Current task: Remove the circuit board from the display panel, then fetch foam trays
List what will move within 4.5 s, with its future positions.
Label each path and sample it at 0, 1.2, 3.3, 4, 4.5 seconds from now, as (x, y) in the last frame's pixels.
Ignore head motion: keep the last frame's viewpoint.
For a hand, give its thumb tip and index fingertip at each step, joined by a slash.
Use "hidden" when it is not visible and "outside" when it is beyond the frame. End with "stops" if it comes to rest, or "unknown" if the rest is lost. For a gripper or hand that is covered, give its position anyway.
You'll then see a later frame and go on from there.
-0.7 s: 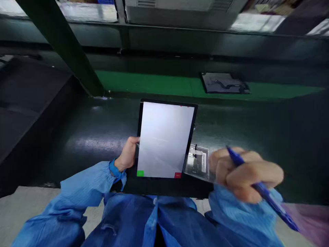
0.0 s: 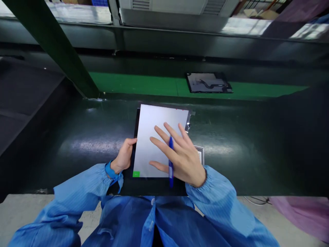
tablet display panel with black bezel: (160, 141) hidden (143, 203) (132, 168) (140, 163)
blue pen: (171, 162) (157, 170) (193, 163) (196, 145) (185, 156)
orange ribbon cable of the circuit board: hidden hidden hidden (180, 146) (166, 153)
right hand: (153, 160)/(153, 144) (149, 156)/(143, 147) (177, 156)/(174, 158) (178, 144)/(187, 134) (167, 150)/(178, 147)

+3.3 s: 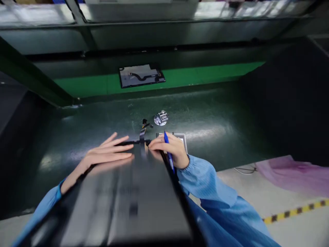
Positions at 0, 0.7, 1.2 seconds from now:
tablet display panel with black bezel: (123, 199) (117, 169) (122, 162)
blue pen: (169, 151) (170, 134) (161, 146)
orange ribbon cable of the circuit board: hidden (156, 138) (144, 147)
right hand: (153, 148)/(152, 151) (153, 136)/(161, 126) (144, 144)/(154, 139)

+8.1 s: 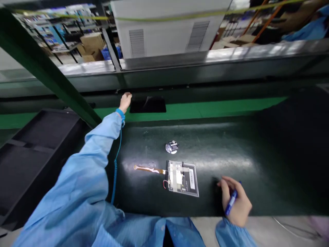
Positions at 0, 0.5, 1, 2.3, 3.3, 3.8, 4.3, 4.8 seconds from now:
blue pen: (232, 200) (169, 165) (162, 152) (162, 152) (162, 152) hidden hidden hidden
left hand: (138, 95)/(139, 97) (136, 177)/(142, 170) (124, 165)/(126, 159) (135, 184)/(135, 166) unknown
right hand: (221, 180)/(222, 179) (178, 163)/(176, 156) (111, 230)/(115, 210) (161, 143)/(166, 134) unknown

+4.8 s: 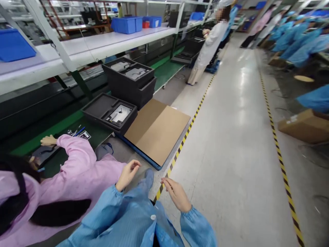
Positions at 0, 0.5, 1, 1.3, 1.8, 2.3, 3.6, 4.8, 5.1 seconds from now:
silver-backed display panel with black flex cable: (136, 73) (136, 73) (136, 73) (136, 73) (136, 73) (140, 71) (149, 61) (151, 65) (151, 65)
left hand: (140, 166)/(141, 167) (146, 110)/(145, 109) (135, 78)/(130, 80) (131, 78)/(127, 81) (129, 75)/(125, 79) (132, 68)/(131, 71) (149, 60)/(150, 61) (151, 62)/(152, 64) (150, 62)/(152, 64)
right hand: (165, 180)/(161, 185) (174, 127)/(173, 131) (180, 85)/(179, 91) (168, 72)/(166, 75) (148, 65)/(145, 66) (142, 65)/(139, 66) (158, 54)/(157, 57) (159, 61)/(156, 63) (158, 61)/(156, 64)

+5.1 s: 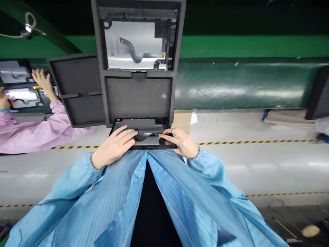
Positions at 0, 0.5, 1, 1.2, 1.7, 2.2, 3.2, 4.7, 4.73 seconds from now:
silver-backed display panel with black flex cable: (142, 134) (144, 134) (145, 133) (145, 134) (145, 134) (144, 135) (147, 124) (142, 103) (142, 102)
left hand: (128, 144)/(133, 144) (132, 142)/(135, 128) (135, 131)/(143, 128) (136, 134)/(145, 131) (133, 134)/(143, 131) (128, 140)/(133, 140) (124, 129)/(133, 126) (111, 119)/(108, 113) (110, 119)/(108, 112)
right hand: (165, 141)/(159, 135) (166, 140)/(159, 136) (167, 141)/(165, 136) (167, 141)/(166, 138) (167, 143)/(166, 140) (167, 142)/(166, 140) (172, 125)/(169, 123) (167, 116)/(169, 105) (168, 116)/(169, 106)

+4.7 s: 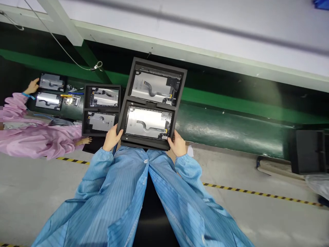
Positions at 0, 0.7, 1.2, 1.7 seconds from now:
black two-slot foam tray: (152, 104) (174, 102) (152, 108) (155, 113)
silver-backed display panel with black flex cable: (149, 123) (153, 125) (155, 127) (154, 129)
left hand: (122, 129)/(120, 124) (172, 173)/(169, 129) (127, 143)/(125, 132) (117, 148)/(121, 146)
right hand: (168, 138)/(170, 130) (207, 138)/(202, 132) (184, 142)/(187, 135) (178, 86)/(180, 78)

